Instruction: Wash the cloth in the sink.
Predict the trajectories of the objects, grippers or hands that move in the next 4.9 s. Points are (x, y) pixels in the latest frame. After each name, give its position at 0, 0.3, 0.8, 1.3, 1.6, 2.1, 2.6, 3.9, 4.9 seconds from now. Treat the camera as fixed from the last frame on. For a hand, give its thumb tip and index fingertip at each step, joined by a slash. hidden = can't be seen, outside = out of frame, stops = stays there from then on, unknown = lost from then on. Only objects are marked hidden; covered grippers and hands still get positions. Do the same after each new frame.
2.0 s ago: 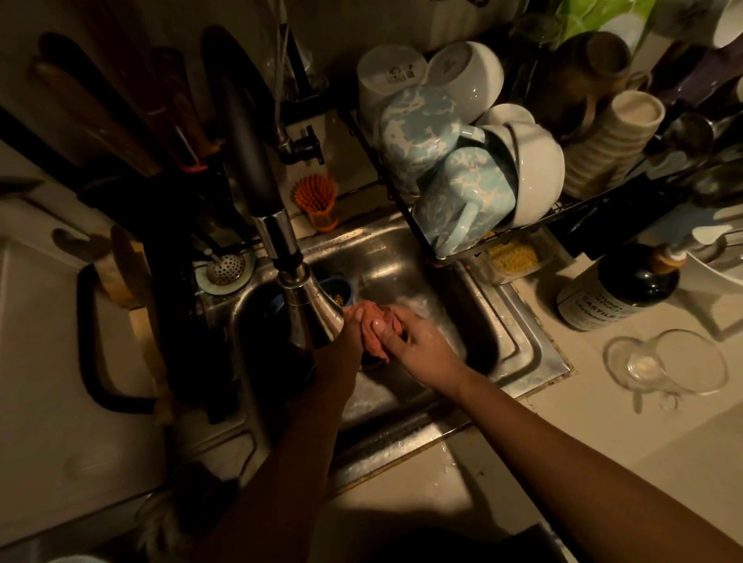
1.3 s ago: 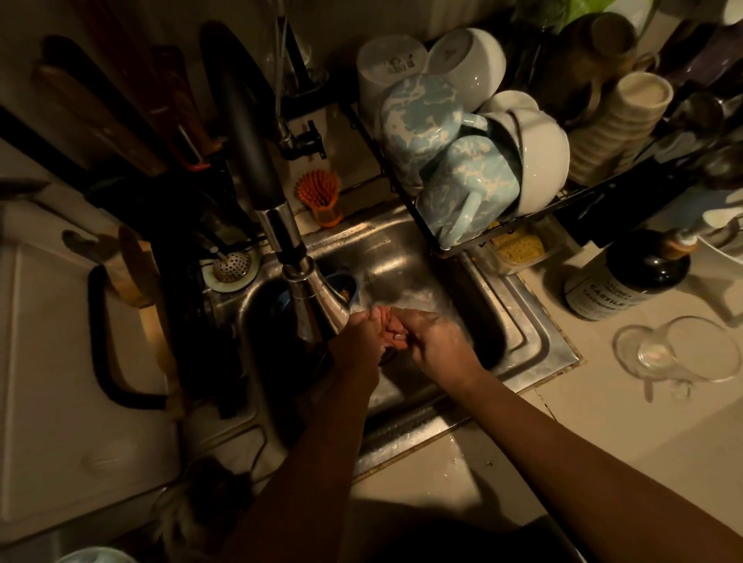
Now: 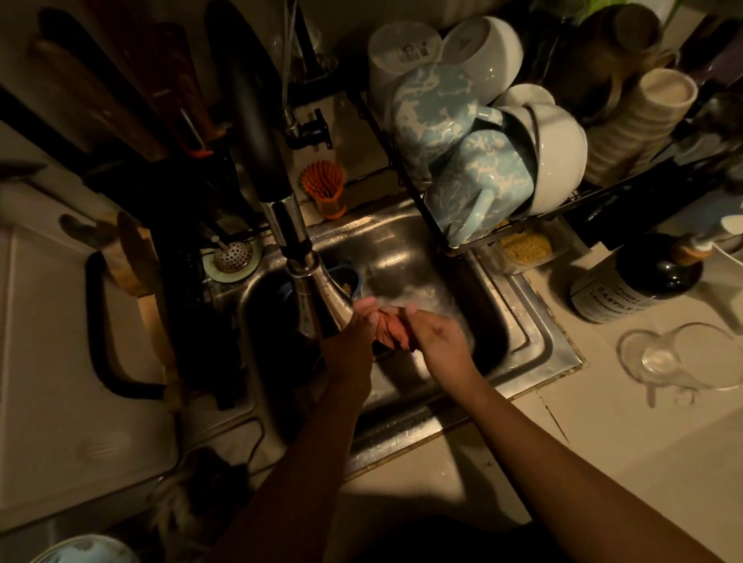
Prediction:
orange-red cloth: (392, 330) (403, 338) (390, 321) (395, 352) (389, 331) (386, 321) (385, 327) (382, 326) (410, 340)
left hand: (372, 325)/(367, 314) (394, 321)/(401, 300) (400, 317)/(395, 301) (378, 327)/(385, 320) (379, 328)/(386, 321) (350, 304)/(334, 303) (369, 311)/(360, 315) (366, 314)/(361, 317) (393, 328)/(398, 316)
right hand: (398, 308)/(386, 322) (391, 328)/(384, 322) (396, 323)/(387, 320) (382, 324)/(359, 326) (391, 329)/(386, 332) (401, 292)/(370, 307) (391, 328)/(377, 321) (380, 326)/(383, 307) (413, 331)/(408, 322)

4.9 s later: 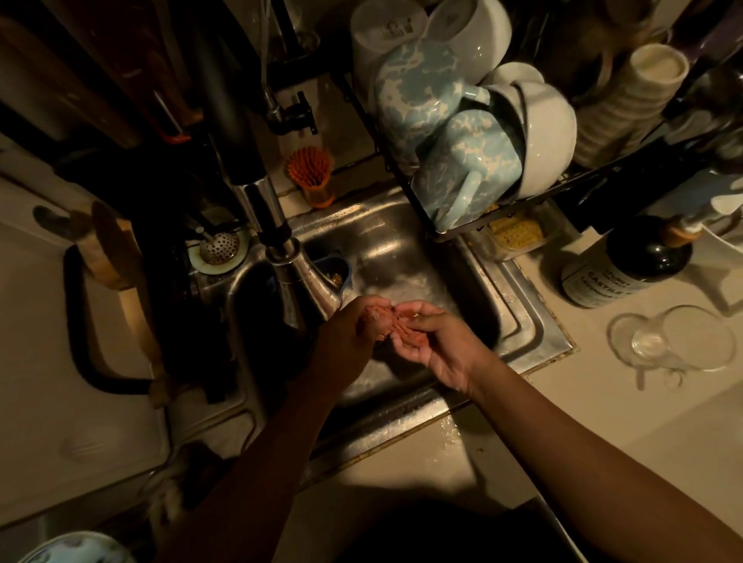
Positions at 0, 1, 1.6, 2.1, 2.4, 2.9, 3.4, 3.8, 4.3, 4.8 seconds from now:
orange-red cloth: (401, 329) (377, 317) (393, 311) (386, 315) (374, 321) (396, 328) (386, 315) (387, 326) (399, 339) (395, 348)
left hand: (383, 317)/(388, 305) (368, 307)/(377, 308) (356, 299)/(358, 289) (372, 314)/(378, 309) unknown
right hand: (404, 320)/(398, 310) (390, 318)/(376, 311) (396, 291)/(373, 318) (391, 311)/(383, 306) (396, 330)/(387, 315) (382, 307)/(370, 317) (387, 314)/(389, 316) (393, 338)/(391, 329) (401, 323)/(383, 326) (387, 324)/(380, 341)

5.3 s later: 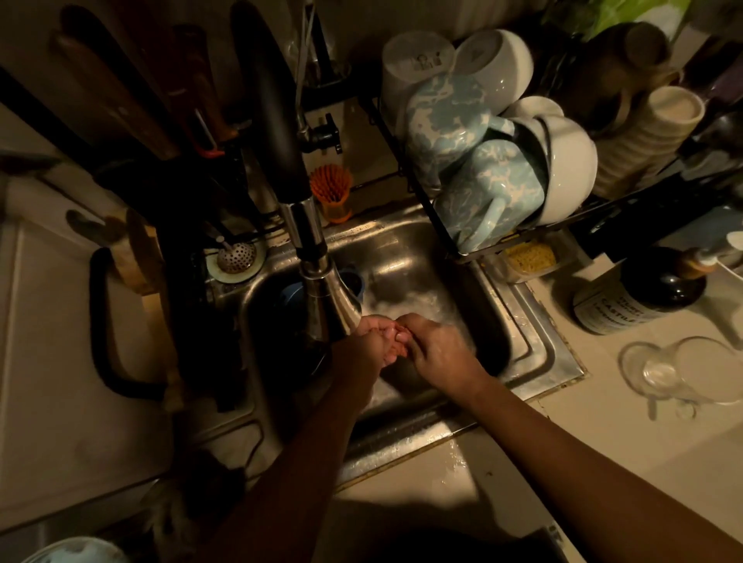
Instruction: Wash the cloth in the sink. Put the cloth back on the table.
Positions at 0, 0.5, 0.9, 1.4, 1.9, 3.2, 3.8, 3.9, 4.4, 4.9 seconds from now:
orange-red cloth: (399, 341) (384, 342) (382, 346) (380, 337) (380, 336) (380, 352) (633, 443) (731, 513) hidden hidden
left hand: (385, 335)/(395, 332) (380, 341)/(369, 330) (379, 338)/(373, 334) (379, 332)/(380, 336) (373, 329)/(378, 329) (380, 348)/(383, 332) (584, 441)/(584, 436) (686, 476)/(703, 487) unknown
right hand: (401, 332)/(394, 326) (393, 326)/(390, 307) (390, 339)/(374, 347) (401, 338)/(394, 339) (396, 334)/(383, 318) (409, 317)/(403, 327) (673, 385)/(655, 365) outside unknown

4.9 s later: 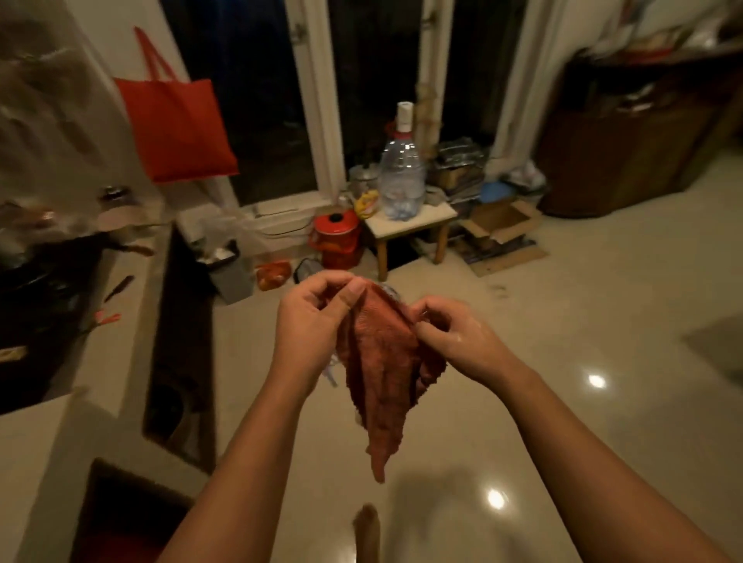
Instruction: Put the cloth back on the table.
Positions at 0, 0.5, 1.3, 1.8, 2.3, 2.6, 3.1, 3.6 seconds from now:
orange-red cloth: (385, 366) (502, 239) (677, 155) (741, 139) outside outside outside outside
left hand: (359, 284)/(364, 282) (492, 181)/(498, 179) (670, 109)/(672, 109) (735, 109)/(741, 103) outside outside outside outside
right hand: (415, 322)/(404, 325) (550, 227)/(543, 241) (710, 151)/(705, 160) outside outside outside outside outside

